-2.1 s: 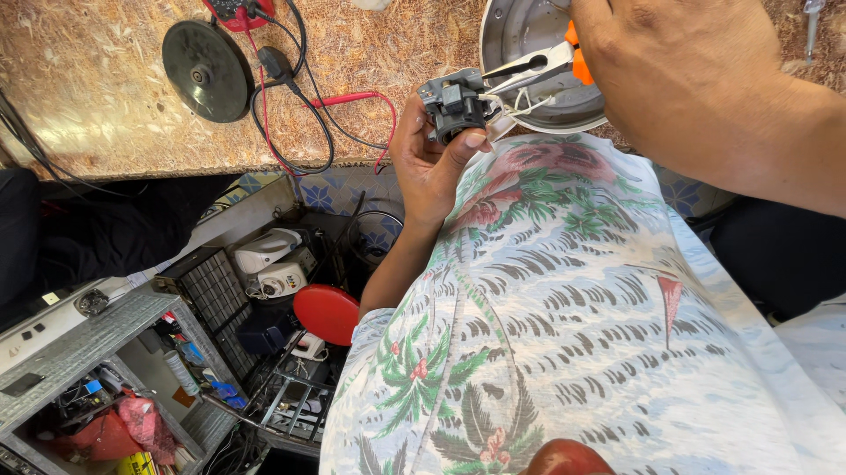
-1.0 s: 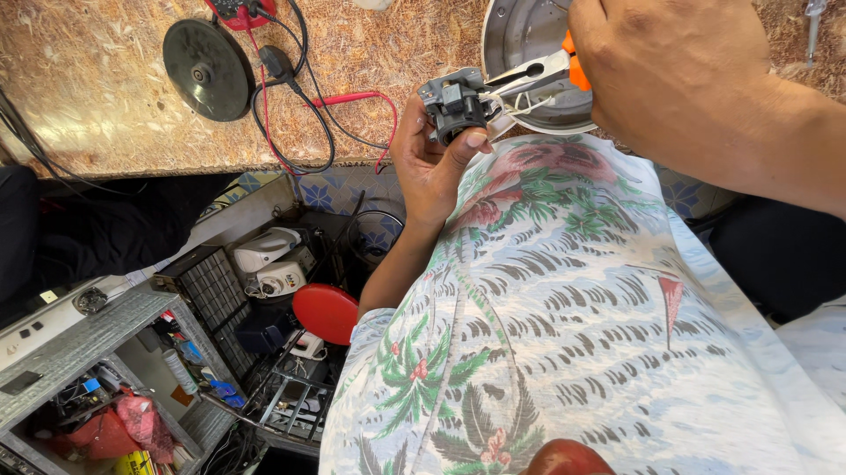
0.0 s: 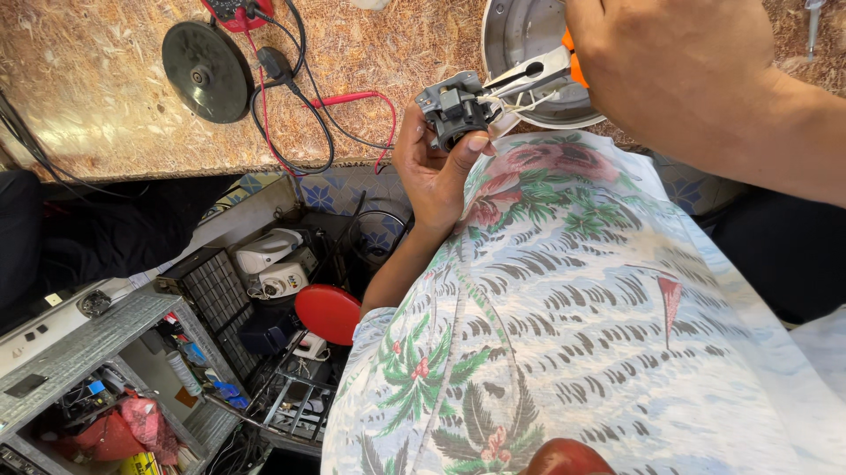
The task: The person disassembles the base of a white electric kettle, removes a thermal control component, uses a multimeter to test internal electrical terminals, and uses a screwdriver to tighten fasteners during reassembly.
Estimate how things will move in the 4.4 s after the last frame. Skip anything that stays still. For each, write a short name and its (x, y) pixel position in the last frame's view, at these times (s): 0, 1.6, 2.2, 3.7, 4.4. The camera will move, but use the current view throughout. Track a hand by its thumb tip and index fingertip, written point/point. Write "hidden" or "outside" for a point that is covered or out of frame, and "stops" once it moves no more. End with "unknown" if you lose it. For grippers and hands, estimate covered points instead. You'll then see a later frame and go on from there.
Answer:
black kettle thermostat: (453, 108) (483, 61) (562, 71) (521, 64) (521, 64)
orange-handled pliers: (560, 61) outside (723, 30) (686, 67) (686, 67)
red multimeter probe: (338, 99) (338, 99) (338, 99) (317, 116) (300, 79)
left hand: (482, 133)/(460, 94) (491, 98)/(457, 45) (573, 47)/(582, 1) (292, 107)/(295, 122) (302, 83)/(299, 79)
right hand: (636, 27)/(625, 45) outside (711, 53)/(733, 29) outside outside

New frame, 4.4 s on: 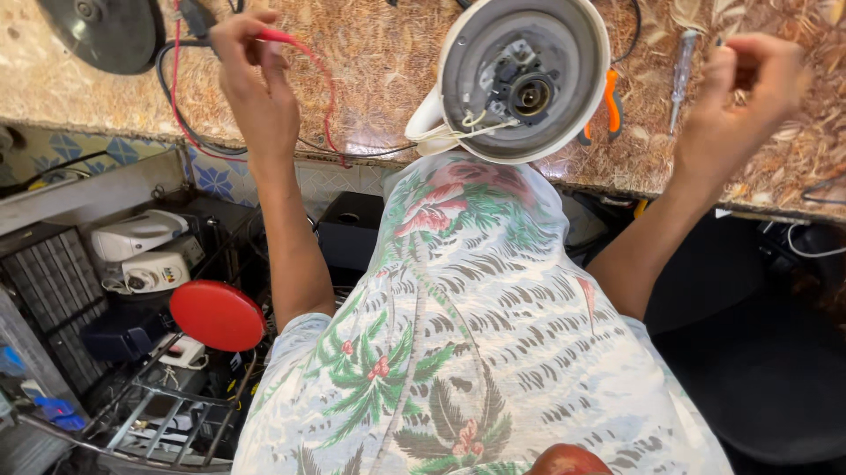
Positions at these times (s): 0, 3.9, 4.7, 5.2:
red multimeter probe: (271, 36) outside (70, 125) (390, 89)
left hand: (268, 41)/(266, 35) outside (41, 67)/(12, 27) (450, 127)/(425, 108)
right hand: (718, 52)/(718, 45) (833, 31)/outside (574, 77)/(579, 60) (597, 80)/(605, 103)

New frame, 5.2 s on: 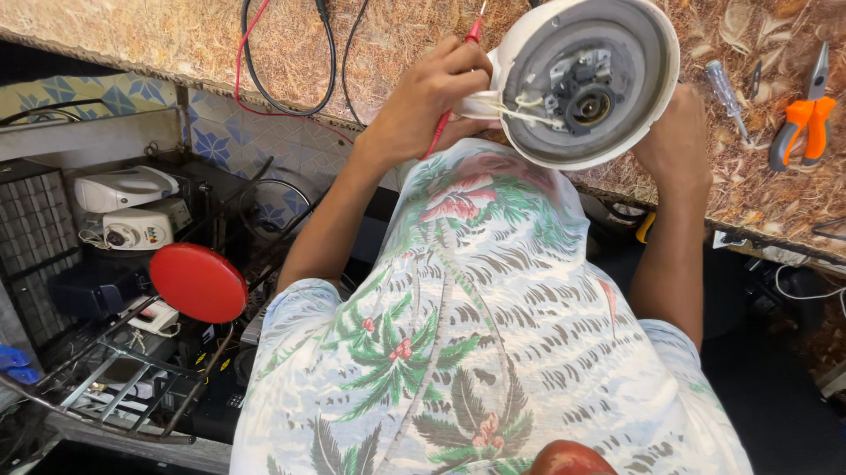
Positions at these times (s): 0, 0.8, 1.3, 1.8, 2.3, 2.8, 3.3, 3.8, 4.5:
white electric kettle: (584, 83) (560, 15) (580, 23) (597, 29) stops
red multimeter probe: (456, 79) (431, 41) (449, 61) (391, 45) (503, 128) (505, 137) (512, 111) (516, 66) (554, 8)
black multimeter probe: hidden hidden (790, 84) (707, 113) (639, 189) (610, 175) (653, 140) (620, 131) (613, 131)
left hand: (506, 127)/(480, 104) (493, 79)/(485, 49) (493, 117)/(486, 68) (403, 49)/outside (513, 133)/(536, 127) (514, 147)/(537, 148) (519, 117)/(536, 104) (533, 81)/(543, 51) (590, 10)/outside
right hand: (636, 105)/(641, 129) (590, 44)/(625, 7) (793, 76)/(800, 71) (743, 99)/(699, 100) (619, 170)/(609, 147) (583, 154)/(572, 136) (625, 114)/(656, 95) (592, 88)/(605, 84) (588, 84)/(600, 80)

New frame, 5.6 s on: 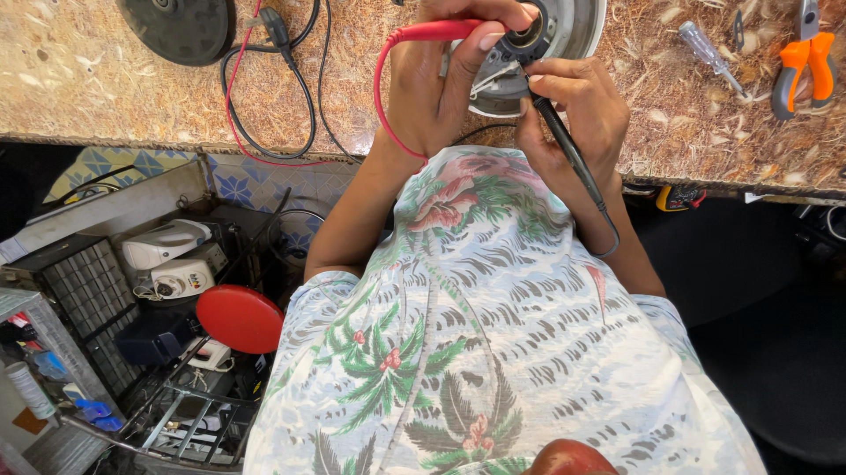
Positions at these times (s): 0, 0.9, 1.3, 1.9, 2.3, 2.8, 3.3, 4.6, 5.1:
red multimeter probe: (447, 30) (445, 33) (446, 35) (440, 35) (385, 54) (400, 61) (403, 66) (382, 69) (380, 37)
black multimeter probe: (562, 135) (562, 138) (561, 137) (562, 138) (581, 124) (569, 122) (569, 120) (639, 115) hidden
left hand: (486, 28)/(502, 13) (485, 28)/(513, 21) (485, 28)/(518, 25) (480, 29)/(517, 26) (404, 47)/(408, 4) (416, 55)/(416, 12) (422, 62)/(423, 20) (389, 65)/(392, 26) (369, 15)/outside
right hand: (528, 93)/(537, 89) (529, 92)/(539, 88) (531, 92)/(537, 88) (528, 91)/(537, 86) (540, 85)/(551, 73) (528, 72)/(535, 65) (530, 72)/(534, 65) (603, 65)/(620, 42) (585, 35)/outside

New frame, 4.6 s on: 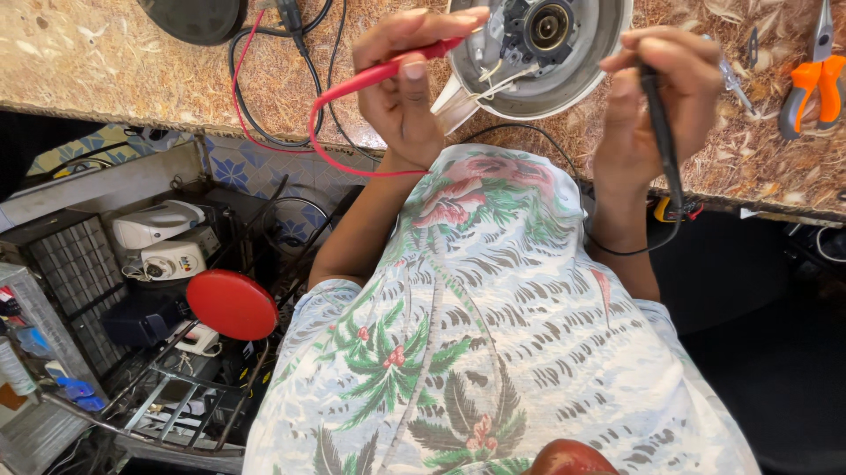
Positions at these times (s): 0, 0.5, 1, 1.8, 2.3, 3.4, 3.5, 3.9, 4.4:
white electric kettle: (538, 42) (538, 42) (502, 28) (527, 29) (555, 22) (592, 7) (597, 1) (595, 8) (569, 23)
black kettle thermostat: (541, 30) (541, 30) (541, 30) (541, 30) (562, 18) (660, 62) (661, 56) (650, 33) (609, 9)
red multimeter probe: (399, 65) (394, 30) (403, 30) stops
left hand: (412, 63)/(417, 23) (386, 7)/outside (414, 12)/outside (480, 81)/(452, 12) (488, 73)/(464, 4) outside outside outside outside
right hand: (628, 77)/(646, 55) (603, 43)/outside (563, 68)/outside (568, 42)/outside (553, 44)/outside (629, 97)/(708, 65) (636, 93)/(710, 57) (630, 74)/(703, 26) (598, 42)/outside

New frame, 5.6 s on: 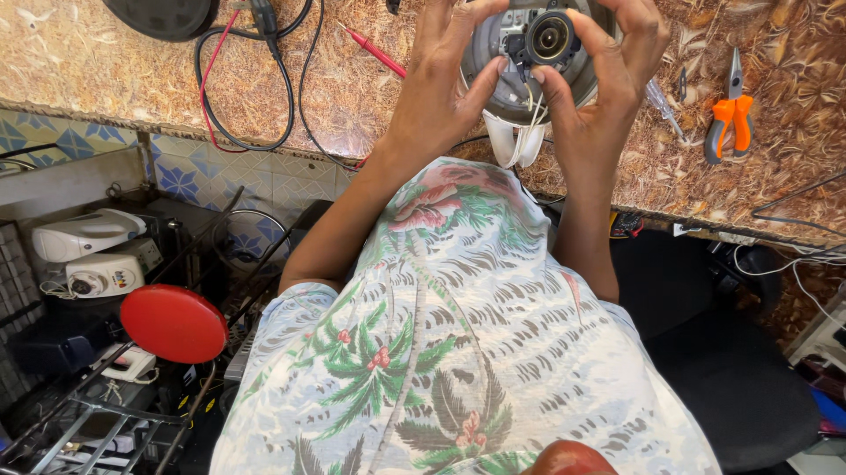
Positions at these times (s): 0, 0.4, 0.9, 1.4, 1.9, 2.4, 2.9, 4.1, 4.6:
white electric kettle: (531, 55) (533, 54) (533, 52) (531, 51) (533, 46) (532, 37) (532, 18) (556, 37) (569, 42)
black kettle thermostat: (542, 40) (541, 39) (544, 39) (539, 35) (571, 44) (527, 32) (529, 23) (558, 31) (568, 39)
left hand: (503, 59)/(505, 7) (501, 60)/(506, 8) (507, 58)/(513, 7) (505, 58)/(512, 2) (498, 71)/(491, 5) (498, 68)/(497, 6) (497, 64)/(500, 10) (530, 58)/(533, 17) (542, 68)/(559, 14)
right hand: (538, 67)/(567, 15) (540, 64)/(564, 17) (540, 59)/(565, 24) (539, 54)/(561, 13) (571, 85)/(601, 33) (538, 57)/(552, 18) (542, 41)/(552, 3) (614, 52)/(588, 29) (619, 57)/(593, 44)

